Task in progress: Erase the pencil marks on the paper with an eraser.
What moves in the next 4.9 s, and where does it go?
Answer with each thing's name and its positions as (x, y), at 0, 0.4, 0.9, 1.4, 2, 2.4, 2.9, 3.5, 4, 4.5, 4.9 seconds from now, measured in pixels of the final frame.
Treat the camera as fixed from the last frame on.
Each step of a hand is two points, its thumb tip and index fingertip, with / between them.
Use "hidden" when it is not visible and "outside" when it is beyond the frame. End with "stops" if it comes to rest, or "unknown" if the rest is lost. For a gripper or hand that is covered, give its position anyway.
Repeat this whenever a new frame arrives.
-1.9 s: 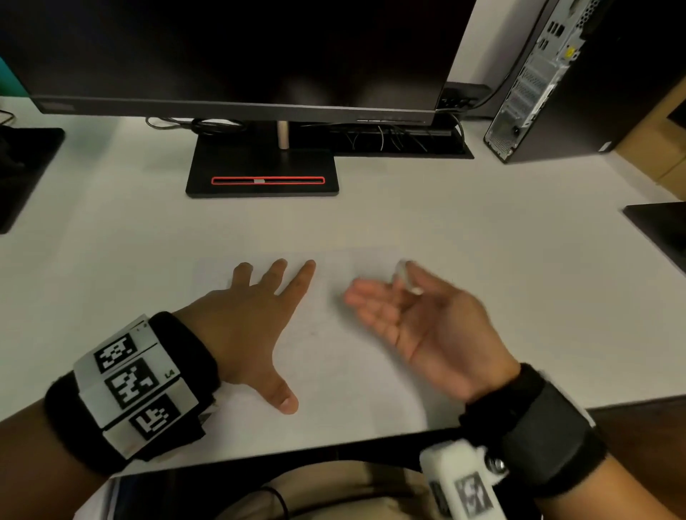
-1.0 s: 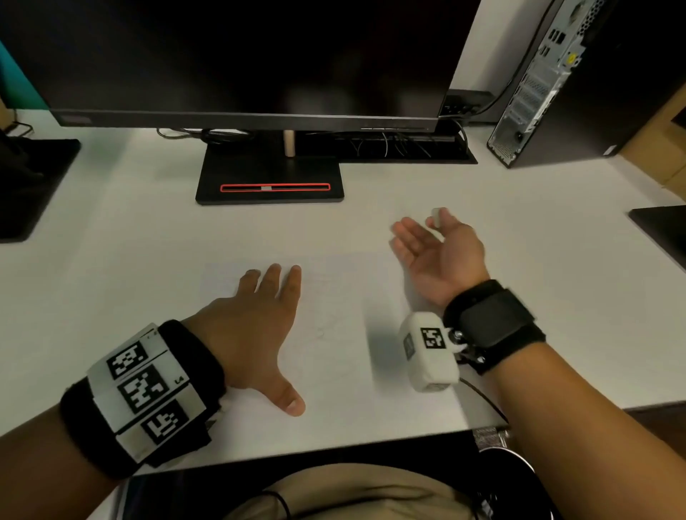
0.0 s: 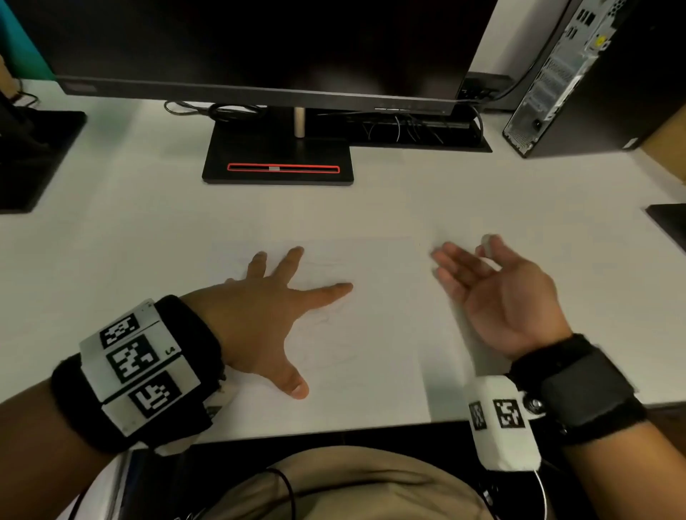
small white eraser: (487, 244) (385, 383) (374, 364) (373, 354) (357, 367) (360, 352) (350, 354) (346, 351) (352, 330) (371, 296) (352, 320)
left hand: (303, 399)/(347, 282) (303, 412)/(352, 296) (300, 414)/(348, 294) (300, 415)/(348, 294) (301, 415)/(349, 293) (301, 414)/(349, 293) (301, 415)/(349, 292) (303, 413)/(348, 292) (304, 414)/(347, 291) (304, 414)/(347, 292) (303, 416)/(339, 279)
right hand: (480, 237)/(479, 249) (378, 384)/(409, 403) (363, 366)/(391, 386) (364, 357)/(394, 377) (345, 368)/(373, 386) (350, 353)/(383, 370) (343, 352)/(379, 369) (338, 347)/(374, 363) (346, 327)/(377, 344) (362, 298)/(392, 314) (343, 318)/(377, 330)

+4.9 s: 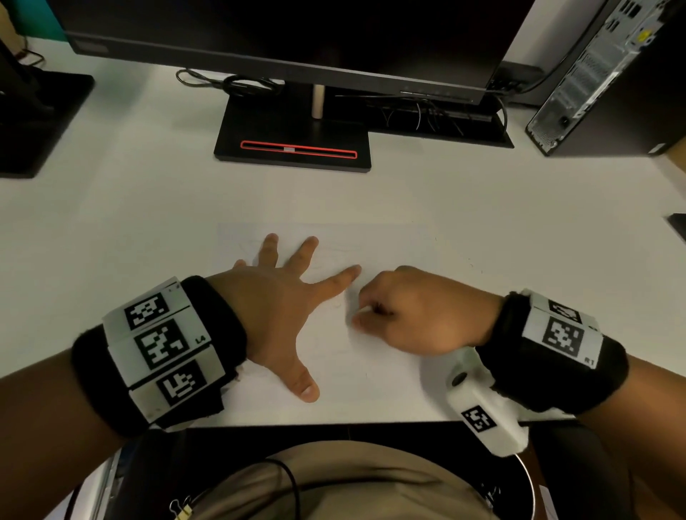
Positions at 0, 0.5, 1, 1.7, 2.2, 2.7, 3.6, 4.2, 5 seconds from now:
small white eraser: (364, 311) (365, 284) (372, 252) (365, 271) (360, 254) (361, 236) (347, 237) (351, 234) (355, 263)
left hand: (311, 405)/(354, 268) (312, 403)/(328, 256) (312, 403)/(330, 257) (313, 403)/(330, 256) (312, 402)/(329, 257) (312, 403)/(329, 257) (314, 402)/(319, 253) stops
right hand: (355, 308)/(390, 323) (358, 283)/(390, 299) (364, 254)/(396, 268) (360, 266)/(398, 277) (354, 252)/(388, 264) (356, 238)/(386, 250) (339, 237)/(370, 248) (341, 237)/(377, 250) (347, 265)/(386, 273)

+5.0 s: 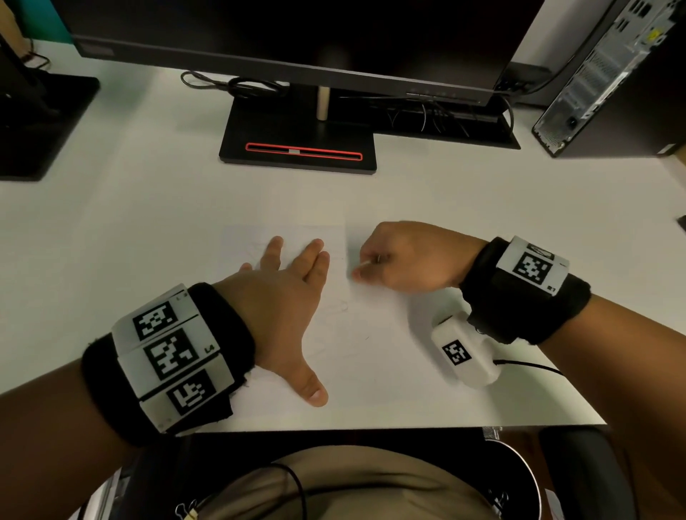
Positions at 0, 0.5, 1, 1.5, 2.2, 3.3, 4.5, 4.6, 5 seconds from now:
small white eraser: (361, 266) (368, 266) (364, 277) (355, 272) (345, 297) (368, 308) (351, 366) (352, 342) (339, 378)
right hand: (353, 268)/(393, 276) (358, 272)/(399, 278) (355, 283)/(395, 287) (345, 278)/(385, 285) (335, 297)/(376, 304) (357, 314)/(399, 318) (340, 358)/(383, 364) (342, 345)/(382, 354) (330, 367)/(370, 381)

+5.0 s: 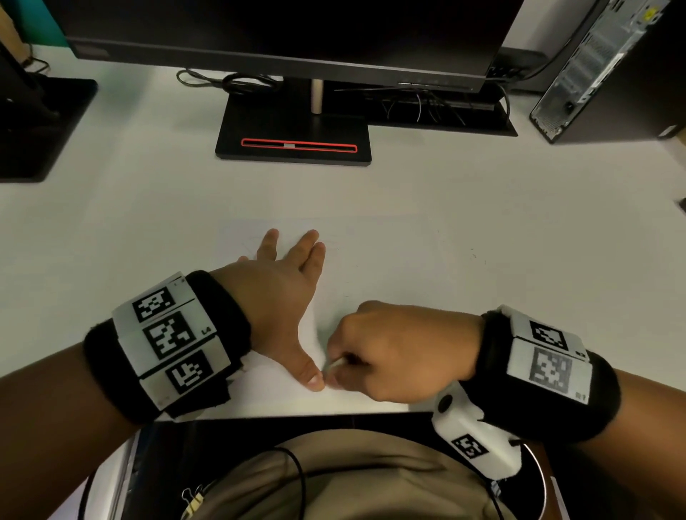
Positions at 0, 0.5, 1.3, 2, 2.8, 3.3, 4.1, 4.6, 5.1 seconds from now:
small white eraser: (336, 365) (363, 363) (376, 320) (442, 245) (463, 193) (438, 187) (368, 254) (372, 241) (361, 254)
white sheet of paper: (332, 303) (332, 303) (336, 301) (340, 309) (340, 315) (333, 319) (337, 317) stops
left hand: (318, 393)/(319, 249) (318, 394)/(318, 250) (305, 385)/(319, 240) (308, 392)/(311, 245) (306, 402)/(304, 248) (299, 404)/(294, 247) (327, 314)/(310, 255) (331, 310)/(311, 247) (331, 310)/(310, 250)
right hand: (326, 354)/(366, 367) (357, 350)/(398, 356) (372, 314)/(371, 331) (432, 248)/(433, 261) (456, 196)/(444, 201) (437, 191)/(423, 198) (358, 260)/(384, 276) (363, 246)/(388, 261) (351, 258)/(379, 273)

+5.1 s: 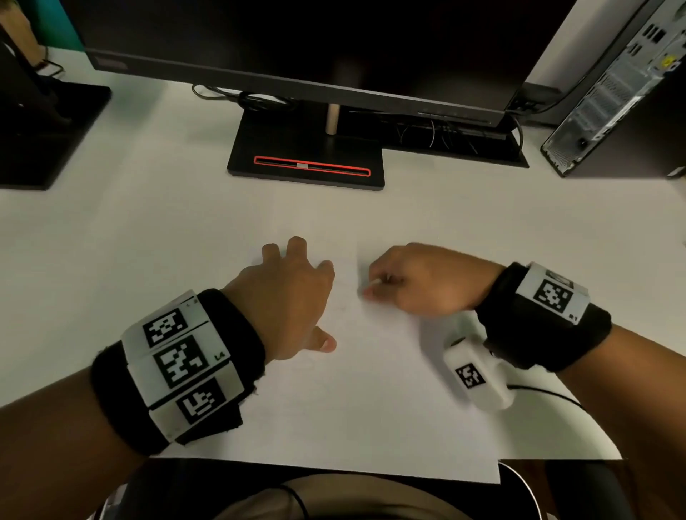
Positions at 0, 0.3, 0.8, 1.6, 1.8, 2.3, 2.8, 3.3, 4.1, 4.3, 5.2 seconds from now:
small white eraser: (372, 284) (374, 273) (360, 293) (350, 291) (360, 273) (358, 267) (351, 264) (339, 269) (348, 266) (328, 287) (322, 269)
left hand: (339, 341)/(319, 276) (339, 341)/(321, 273) (338, 341)/(320, 274) (336, 343)/(306, 285) (338, 340)/(310, 273) (341, 338)/(308, 265) (340, 342)/(289, 297) (340, 341)/(289, 298) (315, 353)/(288, 296) (313, 351)/(291, 290) (319, 348)/(282, 298)
right hand: (362, 288)/(390, 305) (361, 278)/(389, 292) (352, 293)/(382, 307) (344, 292)/(376, 307) (349, 278)/(377, 296) (347, 272)/(378, 288) (340, 268)/(370, 284) (327, 275)/(362, 289) (339, 266)/(375, 280) (323, 287)/(360, 297) (308, 274)/(344, 286)

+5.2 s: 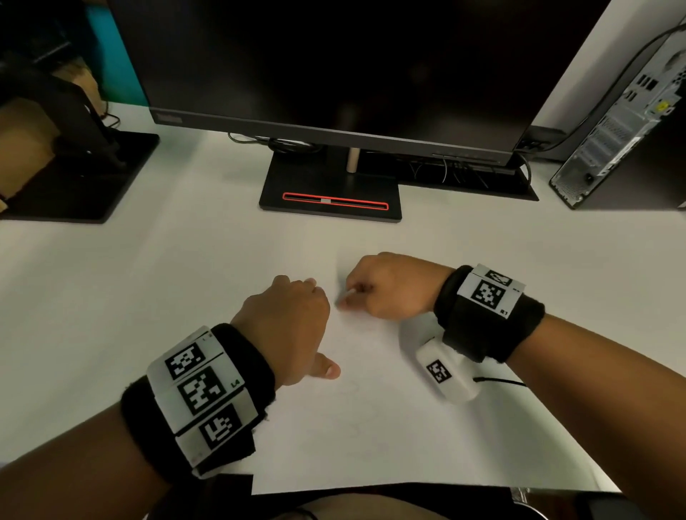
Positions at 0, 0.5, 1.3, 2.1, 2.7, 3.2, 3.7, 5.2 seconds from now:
small white eraser: (346, 295) (362, 298) (393, 317) (398, 312) (376, 308) (370, 304) (378, 310) (394, 281)
left hand: (344, 370)/(310, 322) (343, 369)/(311, 322) (343, 371)/(329, 301) (344, 366)/(329, 299) (344, 367)/(322, 308) (347, 365)/(322, 308) (349, 363)/(324, 302) (324, 404)/(326, 266)
right hand: (334, 300)/(367, 312) (349, 304)/(386, 315) (381, 321)/(419, 329) (386, 316)/(422, 327) (364, 315)/(399, 326) (356, 311)/(389, 325) (365, 318)/(402, 329) (392, 281)/(383, 294)

